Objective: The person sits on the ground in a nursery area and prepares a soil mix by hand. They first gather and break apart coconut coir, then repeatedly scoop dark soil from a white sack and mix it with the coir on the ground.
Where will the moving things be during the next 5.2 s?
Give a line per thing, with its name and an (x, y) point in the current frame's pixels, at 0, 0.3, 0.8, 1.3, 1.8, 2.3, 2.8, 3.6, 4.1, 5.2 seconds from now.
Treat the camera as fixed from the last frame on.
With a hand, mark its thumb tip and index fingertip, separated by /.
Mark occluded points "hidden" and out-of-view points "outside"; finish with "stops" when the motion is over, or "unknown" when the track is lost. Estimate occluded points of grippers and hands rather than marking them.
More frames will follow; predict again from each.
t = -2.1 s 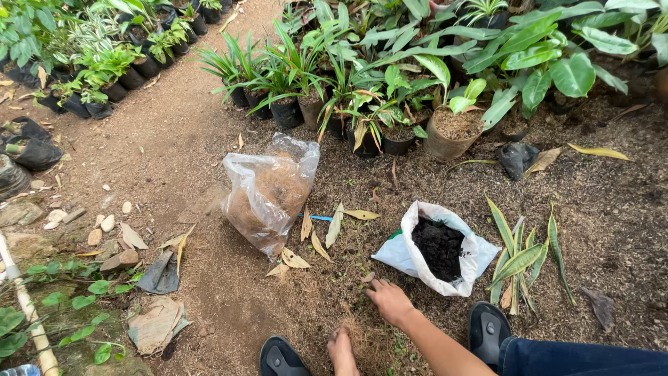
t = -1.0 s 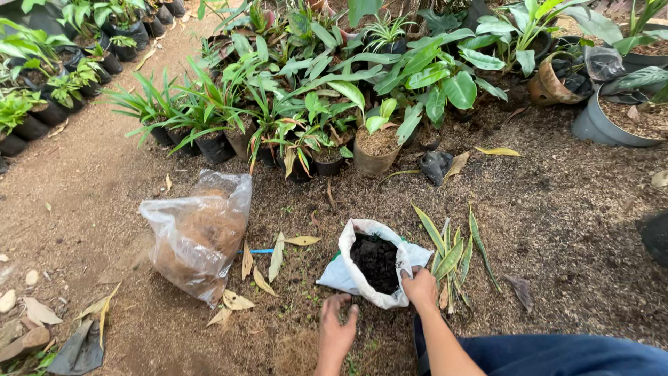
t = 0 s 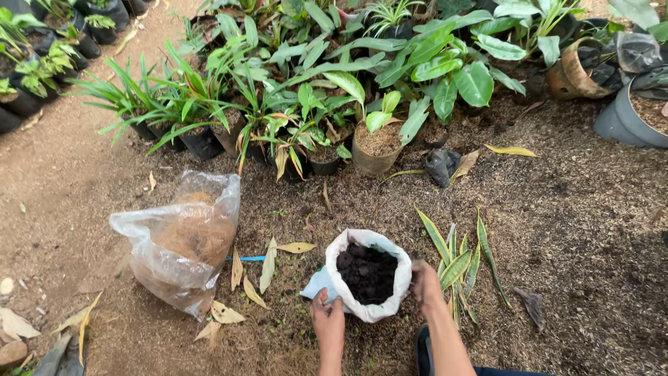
white sack of dark soil: (365, 275) (366, 282) (359, 281) (357, 280) (361, 285) (358, 290) (361, 281) (365, 279) (367, 283) (370, 289)
left hand: (339, 295)/(324, 288) (343, 290)/(323, 279) (327, 309)/(308, 262) (353, 298)/(328, 248) (349, 284)/(343, 273) (351, 299)/(336, 264) (348, 285)/(343, 274) (354, 287)/(350, 268) (351, 301)/(337, 264) (341, 312)/(327, 274)
right hand: (413, 265)/(405, 263) (398, 294)/(412, 272) (384, 296)/(384, 261) (372, 287)/(371, 264) (376, 301)/(372, 258) (365, 305)/(366, 269) (375, 283)/(375, 267) (372, 286)/(373, 271) (387, 283)/(385, 262) (398, 281)/(399, 265)

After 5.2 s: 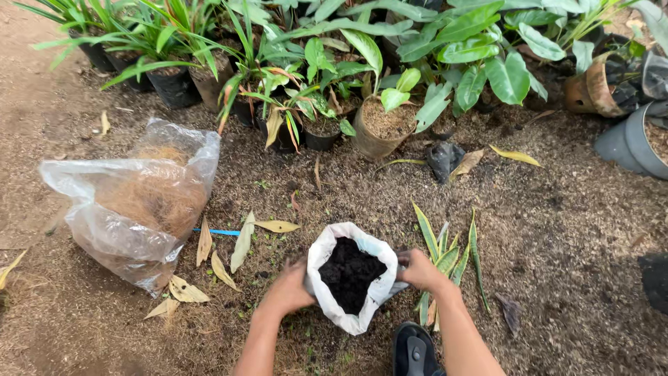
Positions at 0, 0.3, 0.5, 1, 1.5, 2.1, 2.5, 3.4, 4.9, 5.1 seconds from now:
white sack of dark soil: (352, 277) (345, 279) (340, 279) (345, 272) (369, 259) (407, 248) (394, 244) stops
left hand: (324, 302)/(311, 258) (302, 289)/(316, 270) (305, 283)/(307, 259) (329, 288)/(317, 250) (310, 255)/(316, 255) (387, 341)/(385, 324) (276, 368)/(231, 354) outside/(222, 363) (203, 317)/(199, 295) (168, 337)/(187, 308)
right hand: (387, 274)/(387, 256) (371, 266)/(372, 249) (361, 264)/(365, 247) (373, 276)/(372, 256) (437, 223)/(427, 229) (364, 240)/(366, 231) (286, 235)/(302, 207) (295, 298)/(310, 267) (251, 301)/(262, 298) (254, 351)/(256, 314)

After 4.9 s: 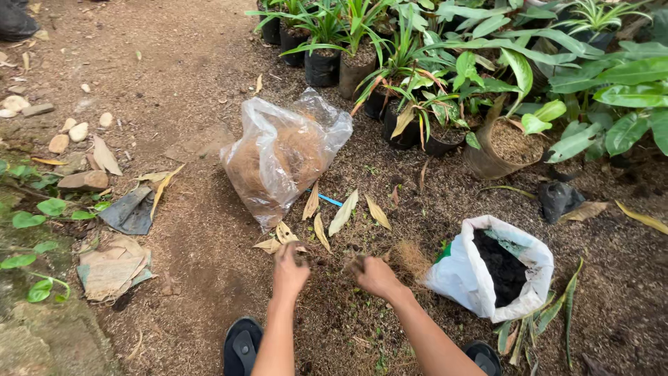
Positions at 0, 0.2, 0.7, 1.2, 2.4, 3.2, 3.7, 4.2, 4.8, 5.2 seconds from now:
pale green dry leaf: (343, 213) (343, 213) (343, 213) (347, 204) (201, 278) stops
broad pale yellow dry leaf: (285, 233) (285, 233) (285, 233) (285, 233) (268, 240) (194, 251) stops
narrow yellow dry leaf: (320, 232) (320, 232) (320, 232) (320, 232) (320, 232) (314, 225) (268, 245) (217, 265) stops
pointed tan dry leaf: (311, 203) (311, 203) (311, 203) (311, 203) (311, 203) (311, 203) (311, 203) (299, 205) (242, 232) (209, 251)
small tan leaf piece: (267, 245) (267, 245) (267, 245) (267, 245) (267, 245) (267, 245) (267, 245) (267, 245) (254, 243) (222, 248)
left hand: (302, 264)/(304, 245) (270, 269)/(287, 252) (292, 267)/(287, 241) (290, 250)/(287, 234) (235, 252)/(227, 251) (219, 257)/(202, 252) (222, 259)/(199, 261) (242, 257)/(236, 248) (248, 244)/(247, 244) (211, 264)/(190, 260)
right hand: (348, 266)/(353, 269) (343, 308)/(349, 279) (330, 239)/(338, 220) (333, 211)/(349, 200) (261, 250)/(264, 247) (315, 234)/(314, 228) (290, 227)/(301, 218) (281, 240)/(298, 215) (256, 278)/(257, 260) (353, 223)/(360, 216)

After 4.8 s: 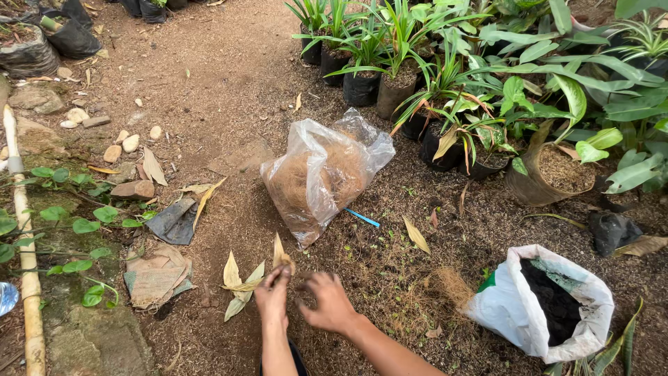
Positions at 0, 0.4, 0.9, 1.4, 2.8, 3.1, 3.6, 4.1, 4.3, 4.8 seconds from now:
clump of brown coconut coir: (453, 286) (453, 286) (453, 286) (453, 286) hidden (425, 301) (435, 292) (448, 323) (446, 352) outside
pointed tan dry leaf: (279, 253) (246, 270) (248, 278) stops
spotted yellow dry leaf: (416, 236) (410, 226) (299, 254) (219, 303) stops
small tan leaf piece: (288, 263) (257, 267) stops
left hand: (288, 267)/(286, 266) (250, 285)/(230, 280) (316, 263)/(314, 258) (282, 282)/(271, 273) (398, 330)/(411, 314) (373, 313)/(371, 289) (369, 316)/(363, 300) (381, 353)/(377, 340) outside outside
right hand: (299, 304)/(299, 284) (392, 248)/(399, 241) (316, 304)/(319, 272) (362, 262)/(347, 242) (434, 268)/(429, 259) (432, 305)/(426, 287) (446, 297)/(441, 283) (477, 323)/(470, 308) (473, 359)/(467, 337) (457, 371)/(453, 365)

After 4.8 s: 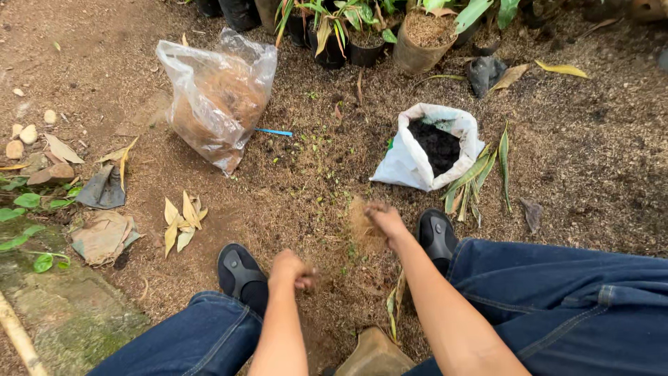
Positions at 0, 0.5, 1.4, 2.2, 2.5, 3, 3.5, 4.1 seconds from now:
clump of brown coconut coir: (364, 223) (371, 217) (375, 208) (359, 202) (350, 211) hidden hidden (302, 212)
left hand: (313, 274)/(310, 276) (294, 254)/(292, 257) (313, 248)/(304, 245) (316, 224)/(309, 218) (311, 208)/(309, 203) (319, 163)/(315, 143) (278, 185)/(277, 181) (289, 227)/(290, 200)
right hand: (369, 211)/(367, 209) (379, 214)/(373, 208) (366, 209)/(380, 209) (359, 217)/(358, 193) (347, 193)/(339, 195) (356, 183)/(346, 170) (330, 172)/(319, 152) (320, 214)/(318, 195)

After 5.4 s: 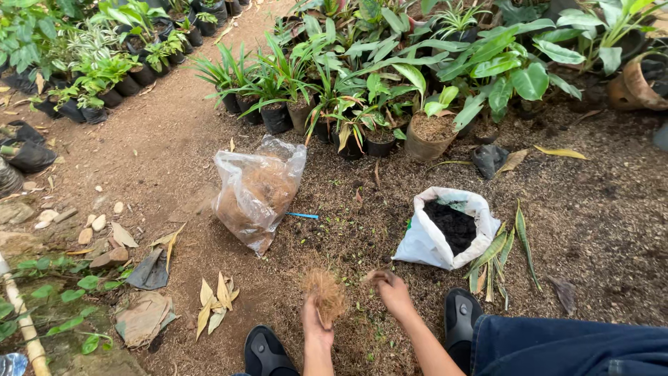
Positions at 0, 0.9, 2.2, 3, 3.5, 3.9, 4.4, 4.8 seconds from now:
clump of brown coconut coir: (325, 292) (286, 299) (273, 304) (275, 304) (278, 307) (283, 303) stops
left hand: (315, 293)/(317, 282) (274, 295)/(278, 295) (264, 293)/(262, 296) (254, 296)/(264, 290) (257, 296)/(266, 290) (264, 292)/(269, 294) (263, 296)/(273, 290) (267, 295)/(274, 296)
right hand: (379, 282)/(373, 274) (349, 328)/(341, 305) (335, 322)/(338, 319) (337, 319)/(340, 312) (313, 344)/(308, 310) (351, 279)/(361, 258) (317, 272)/(322, 246) (306, 277)/(299, 260)

